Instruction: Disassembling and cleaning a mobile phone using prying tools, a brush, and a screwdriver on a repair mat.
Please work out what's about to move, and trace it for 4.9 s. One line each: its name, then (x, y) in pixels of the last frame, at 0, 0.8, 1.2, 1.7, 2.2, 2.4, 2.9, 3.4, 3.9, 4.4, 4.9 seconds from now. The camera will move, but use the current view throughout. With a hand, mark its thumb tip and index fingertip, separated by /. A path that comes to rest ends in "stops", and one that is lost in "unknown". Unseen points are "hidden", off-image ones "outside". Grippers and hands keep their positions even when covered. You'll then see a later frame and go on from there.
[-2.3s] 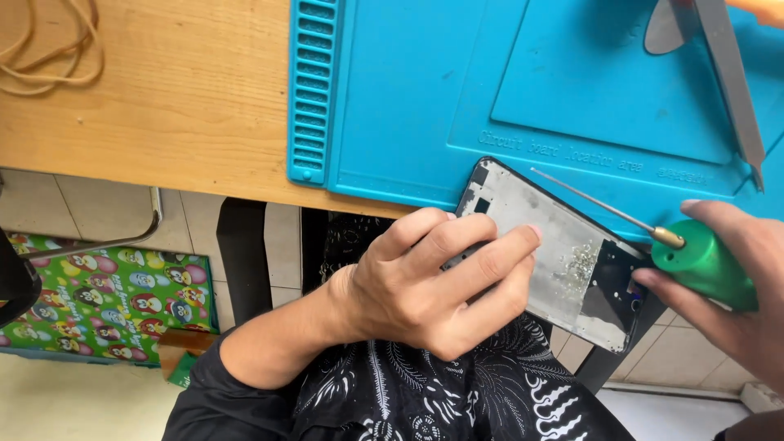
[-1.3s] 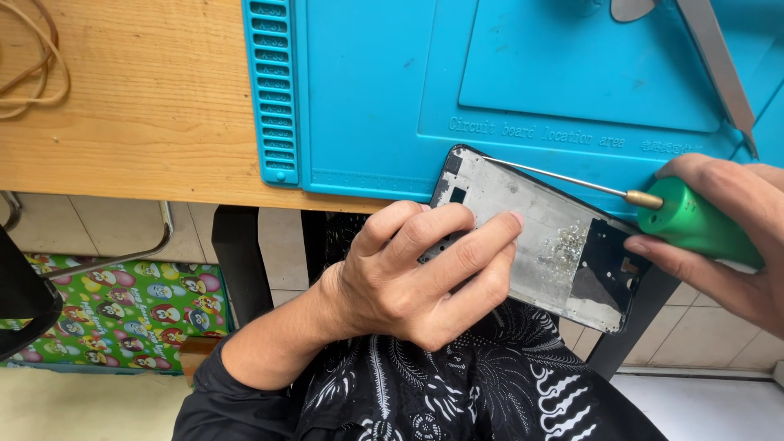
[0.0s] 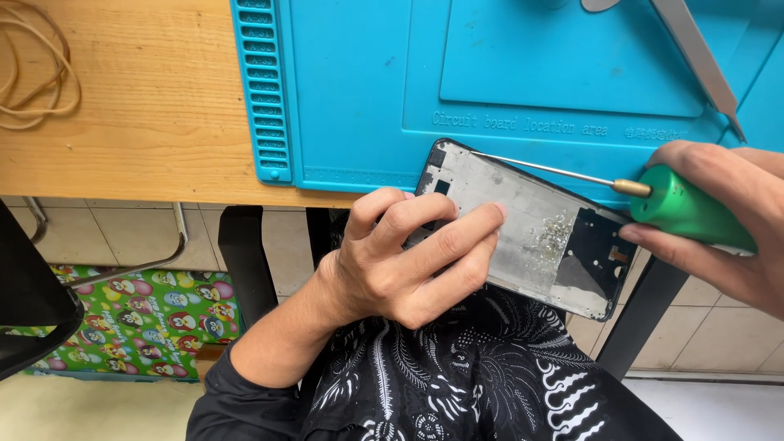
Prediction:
phone frame with silver metal plate: (521, 229) (519, 231) (524, 232) (527, 233) (524, 233) (524, 234) (403, 248) (366, 249) (369, 249) (377, 252) (404, 249)
green rotary tool with metal rod: (674, 205) (692, 220) (679, 207) (675, 205) (692, 223) (673, 206) (666, 159) (669, 156) (653, 154) (680, 164) (679, 179)
left hand: (468, 234)/(476, 246) (464, 234)/(475, 244) (474, 236)/(480, 242) (476, 233)/(483, 240) (472, 233)/(479, 242) (476, 232)/(478, 245) (397, 223)/(387, 248) (349, 200)/(353, 234) (354, 200)/(357, 234) (374, 210)/(361, 245) (385, 229)/(389, 268)
right hand: (632, 242)/(655, 171) (648, 255)/(664, 195) (632, 249)/(657, 174) (626, 245)/(650, 179) (647, 262)/(670, 199) (624, 244)/(651, 175) (619, 205)/(640, 126) (620, 204)/(635, 128) (604, 202)/(622, 125) (634, 208)/(647, 140) (629, 221)/(643, 152)

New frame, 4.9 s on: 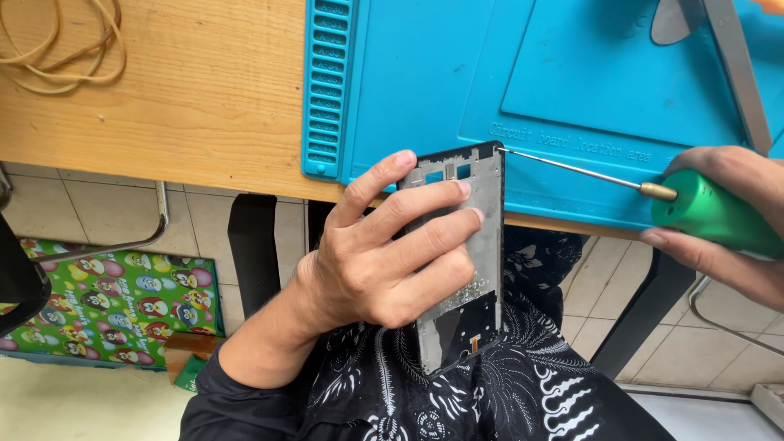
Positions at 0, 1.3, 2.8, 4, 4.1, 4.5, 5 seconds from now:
phone frame with silver metal plate: (463, 254) (566, 249) (568, 251) (503, 282) (492, 286) (451, 287) (440, 283)
green rotary tool with metal rod: (701, 206) (672, 253) (658, 263) (662, 234) (667, 226) (666, 202) (678, 207)
left hand: (450, 233)/(440, 271) (552, 235)/(541, 252) (557, 235)/(539, 255) (478, 269)/(461, 262) (464, 256)/(448, 264) (436, 236)/(418, 257) (433, 231)/(411, 257)
right hand: (649, 242)/(667, 177) (621, 281)/(665, 217) (619, 276)/(668, 223) (618, 265)/(657, 198) (621, 258)/(661, 186) (623, 236)/(648, 159) (629, 241)/(656, 167)

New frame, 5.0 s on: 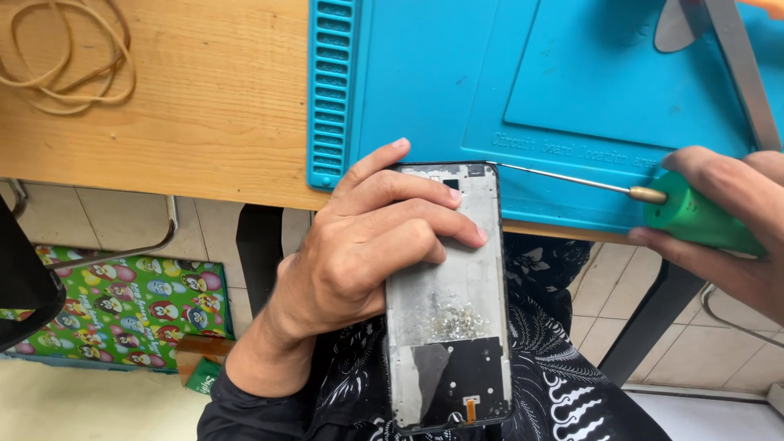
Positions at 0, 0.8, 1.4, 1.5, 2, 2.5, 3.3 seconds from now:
phone frame with silver metal plate: (446, 294) (544, 272) (554, 274) (552, 274) (545, 274) (543, 277) (548, 291)
green rotary tool with metal rod: (686, 211) (658, 263) (652, 267) (656, 274) (641, 271) (645, 274) (642, 255)
left hand: (438, 243)/(418, 268) (516, 267)/(505, 289) (527, 270)/(510, 296) (523, 267)/(509, 295) (523, 269)/(510, 293) (519, 266)/(509, 295) (520, 279)/(509, 291)
right hand: (637, 246)/(664, 171) (613, 282)/(654, 223) (608, 280)/(654, 233) (611, 288)/(654, 250) (597, 279)/(641, 247) (600, 284)/(653, 245) (597, 279)/(653, 233)

